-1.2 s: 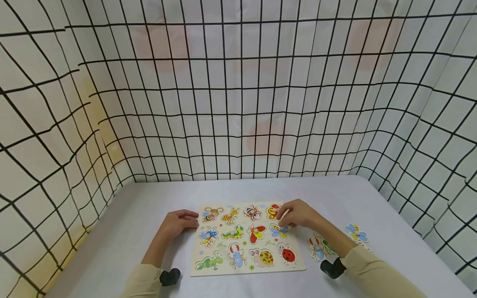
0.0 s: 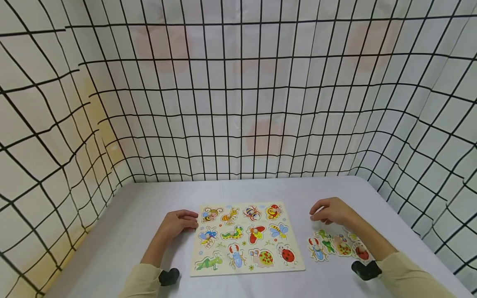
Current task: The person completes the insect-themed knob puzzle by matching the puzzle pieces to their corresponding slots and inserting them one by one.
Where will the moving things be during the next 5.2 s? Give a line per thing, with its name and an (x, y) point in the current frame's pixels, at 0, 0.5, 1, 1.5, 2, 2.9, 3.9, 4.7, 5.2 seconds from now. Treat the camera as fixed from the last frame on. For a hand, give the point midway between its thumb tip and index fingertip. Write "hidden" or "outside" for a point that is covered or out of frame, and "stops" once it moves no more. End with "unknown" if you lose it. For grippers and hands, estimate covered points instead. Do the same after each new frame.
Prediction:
blue and yellow butterfly puzzle piece: (356, 234) (356, 234) (356, 234) (356, 234) (355, 233) (353, 230) (336, 224) (311, 224) (302, 224)
right hand: (314, 215) (333, 217) (348, 223) (354, 227) (356, 231) (356, 229) (338, 223) (315, 223) (306, 223)

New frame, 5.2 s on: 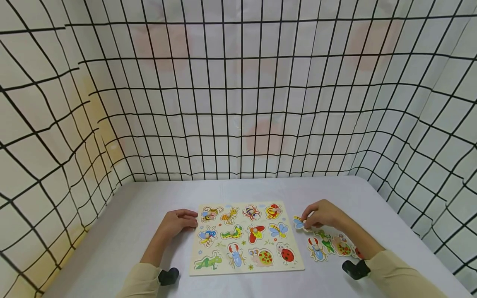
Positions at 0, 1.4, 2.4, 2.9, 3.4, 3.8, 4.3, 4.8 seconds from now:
blue and yellow butterfly puzzle piece: (302, 223) (279, 231) stops
right hand: (306, 223) (284, 227) (282, 229) (282, 230) (282, 230) (282, 231) (284, 229) (292, 228)

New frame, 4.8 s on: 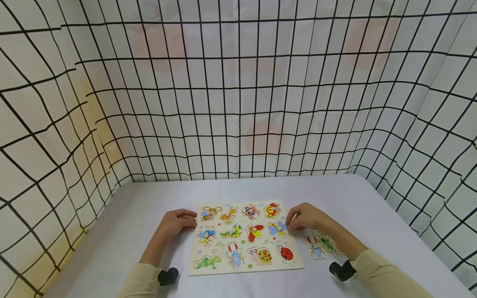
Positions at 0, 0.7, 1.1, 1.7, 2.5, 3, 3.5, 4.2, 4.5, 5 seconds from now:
green grasshopper puzzle piece: (326, 243) (326, 243) (326, 243) (326, 243) (325, 241) (326, 241) (325, 241) (321, 237) (315, 236) (305, 236)
right hand: (290, 227) (308, 228) (318, 228) (324, 235) (326, 239) (326, 239) (326, 238) (323, 234) (319, 233) (310, 233)

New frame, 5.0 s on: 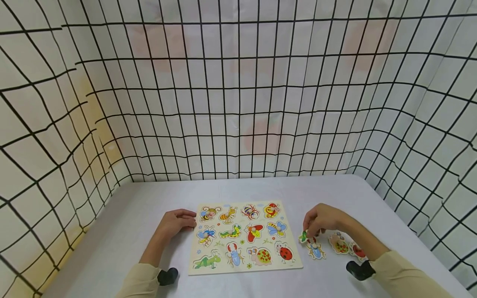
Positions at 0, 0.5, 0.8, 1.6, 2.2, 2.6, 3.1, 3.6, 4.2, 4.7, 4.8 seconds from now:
green grasshopper puzzle piece: (304, 236) (291, 234) (281, 235) (260, 239) (241, 246) (229, 250) (215, 256) (206, 260) stops
right hand: (309, 233) (296, 232) (286, 232) (265, 237) (248, 243) (237, 248) (223, 252) (213, 257) (211, 259) stops

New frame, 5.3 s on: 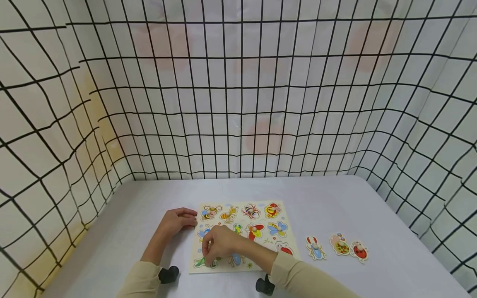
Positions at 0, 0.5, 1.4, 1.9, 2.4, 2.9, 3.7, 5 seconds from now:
right hand: (209, 259) (209, 259) (209, 260) (209, 260) (209, 260) (211, 256) (239, 242) (287, 225)

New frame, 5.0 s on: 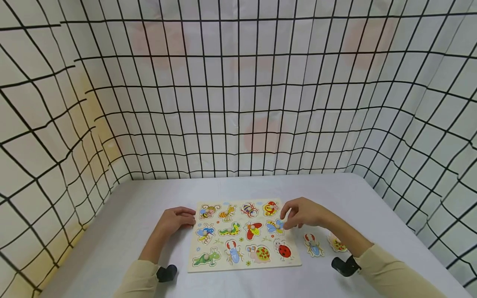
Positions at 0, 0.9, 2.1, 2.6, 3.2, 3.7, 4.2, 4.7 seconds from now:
blue and red stag beetle puzzle piece: (313, 245) (313, 245) (314, 246) (313, 246) (308, 242) (301, 240) (292, 239) (281, 239)
right hand: (285, 223) (308, 235) (315, 244) (314, 243) (308, 238) (300, 236) (291, 235) (280, 235)

